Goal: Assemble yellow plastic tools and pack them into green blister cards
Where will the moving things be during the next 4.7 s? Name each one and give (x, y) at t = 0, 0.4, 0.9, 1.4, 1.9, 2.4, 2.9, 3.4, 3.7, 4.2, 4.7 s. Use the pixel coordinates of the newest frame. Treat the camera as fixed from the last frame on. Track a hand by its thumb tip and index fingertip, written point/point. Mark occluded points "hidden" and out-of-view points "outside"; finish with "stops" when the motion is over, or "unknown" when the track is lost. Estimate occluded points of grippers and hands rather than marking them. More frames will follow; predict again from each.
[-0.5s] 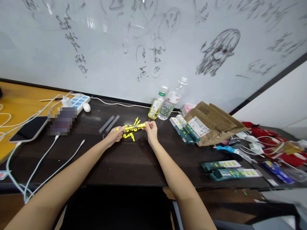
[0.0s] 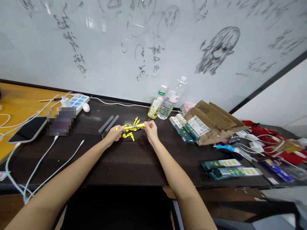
right hand: (145, 122)/(147, 125) (148, 125)/(151, 127) (149, 128)/(150, 129) (148, 131)/(148, 128) (147, 132)/(147, 128) (147, 130)/(149, 126) (147, 129)/(148, 127) (147, 129)/(147, 128) (148, 128)/(147, 129) (147, 128)/(147, 129) (148, 127)/(151, 131)

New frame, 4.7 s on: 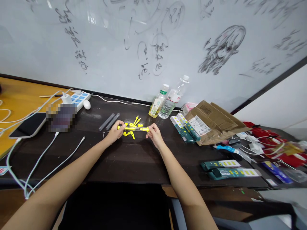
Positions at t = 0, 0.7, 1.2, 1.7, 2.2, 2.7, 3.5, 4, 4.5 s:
yellow spring scale with clear tube: (134, 128) (135, 127) (136, 128) (129, 144) (129, 144) (129, 144) (112, 126) (105, 125) (104, 124)
left hand: (126, 125)/(123, 126) (129, 128)/(125, 130) (131, 130)/(126, 132) (136, 138)/(138, 136) (136, 137)/(138, 131) (135, 139)/(138, 127) (112, 120)/(107, 109) (105, 113)/(105, 106) (103, 112)/(102, 103)
right hand: (148, 126)/(151, 130) (149, 126)/(149, 124) (150, 126)/(150, 124) (141, 132)/(139, 131) (141, 132)/(140, 130) (140, 133)/(141, 129) (127, 139)/(124, 138) (105, 139)/(108, 135) (106, 139)/(106, 138)

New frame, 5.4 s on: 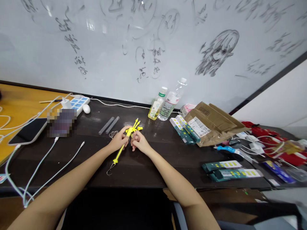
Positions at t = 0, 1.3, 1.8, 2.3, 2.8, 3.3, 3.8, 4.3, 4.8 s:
metal wire loop handle: (131, 141) (131, 148) (131, 148) (131, 148) (132, 148) hidden hidden hidden hidden
left hand: (128, 139)/(131, 127) (126, 135)/(125, 123) (125, 135)/(126, 123) (126, 135)/(127, 123) (129, 139)/(131, 127) (130, 140)/(132, 128) (128, 140)/(132, 128) (128, 141)/(132, 130) (129, 141)/(133, 134)

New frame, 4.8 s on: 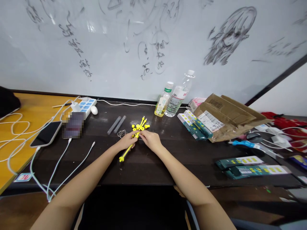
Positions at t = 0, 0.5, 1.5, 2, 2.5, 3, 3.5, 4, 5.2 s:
yellow spring scale with clear tube: (130, 147) (131, 148) (133, 146) (130, 144) (128, 143) (130, 144) (133, 145) (134, 147) (149, 143)
left hand: (137, 139)/(140, 132) (140, 138)/(141, 132) (138, 132)/(139, 129) (137, 131)/(141, 129) (137, 130)/(139, 133) (138, 131)/(139, 136) (142, 134)/(143, 126) (145, 138)/(144, 128) (150, 145)/(151, 148)
right hand: (140, 135)/(140, 135) (140, 135)/(139, 135) (139, 133)/(140, 137) (138, 134)/(140, 136) (138, 134)/(140, 136) (140, 131)/(142, 135) (146, 126)/(146, 130) (143, 130)/(147, 132) (166, 119)/(158, 128)

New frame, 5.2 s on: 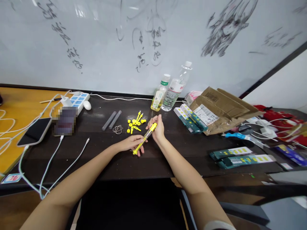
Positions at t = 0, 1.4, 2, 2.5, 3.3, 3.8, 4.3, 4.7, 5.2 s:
yellow spring scale with clear tube: (145, 138) (156, 127) (160, 124) (162, 125) (159, 129) (162, 128) (159, 130) (160, 129) (155, 132)
left hand: (146, 140)/(147, 143) (143, 137)/(143, 142) (143, 134)/(142, 137) (145, 140)/(143, 144) (148, 151)/(146, 156) (148, 151)/(145, 157) (147, 152)/(144, 157) (147, 152)/(144, 158) (148, 154)/(145, 159)
right hand: (161, 114)/(154, 122) (175, 112)/(166, 117) (180, 113)/(170, 117) (179, 113)/(172, 117) (170, 112)/(165, 118) (172, 111)/(166, 118) (170, 112)/(164, 118) (170, 112)/(165, 118) (166, 112)/(161, 119)

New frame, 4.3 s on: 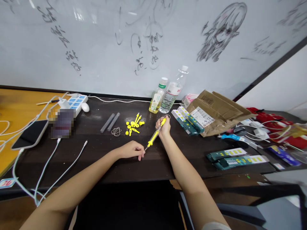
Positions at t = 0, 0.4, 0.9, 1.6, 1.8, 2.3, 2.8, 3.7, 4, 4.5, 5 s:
yellow spring scale with clear tube: (157, 132) (159, 131) (154, 134) (149, 136) (147, 132) (140, 130) (135, 131) (128, 132) (129, 133) (128, 135) (130, 133)
long green and white package: (243, 160) (243, 160) (243, 160) (243, 160) (243, 160) (243, 160) (243, 160) (245, 160) (239, 144) (155, 131) (152, 131)
left hand: (146, 154)/(143, 160) (146, 154)/(143, 160) (146, 156)/(144, 161) (147, 150)/(142, 152) (145, 145)/(140, 148) (142, 142)/(138, 145) (136, 132)/(134, 127) (131, 126)/(134, 126) (133, 127)/(133, 127) (136, 132)/(132, 129) (137, 136)/(135, 128)
right hand: (168, 114)/(163, 121) (168, 115)/(164, 120) (164, 115)/(159, 122) (156, 116)/(153, 115) (155, 115)/(148, 118) (140, 123)/(135, 125) (134, 129)/(129, 127) (236, 162)/(227, 157) (227, 147)/(231, 140) (166, 118)/(164, 122) (159, 122)/(160, 125)

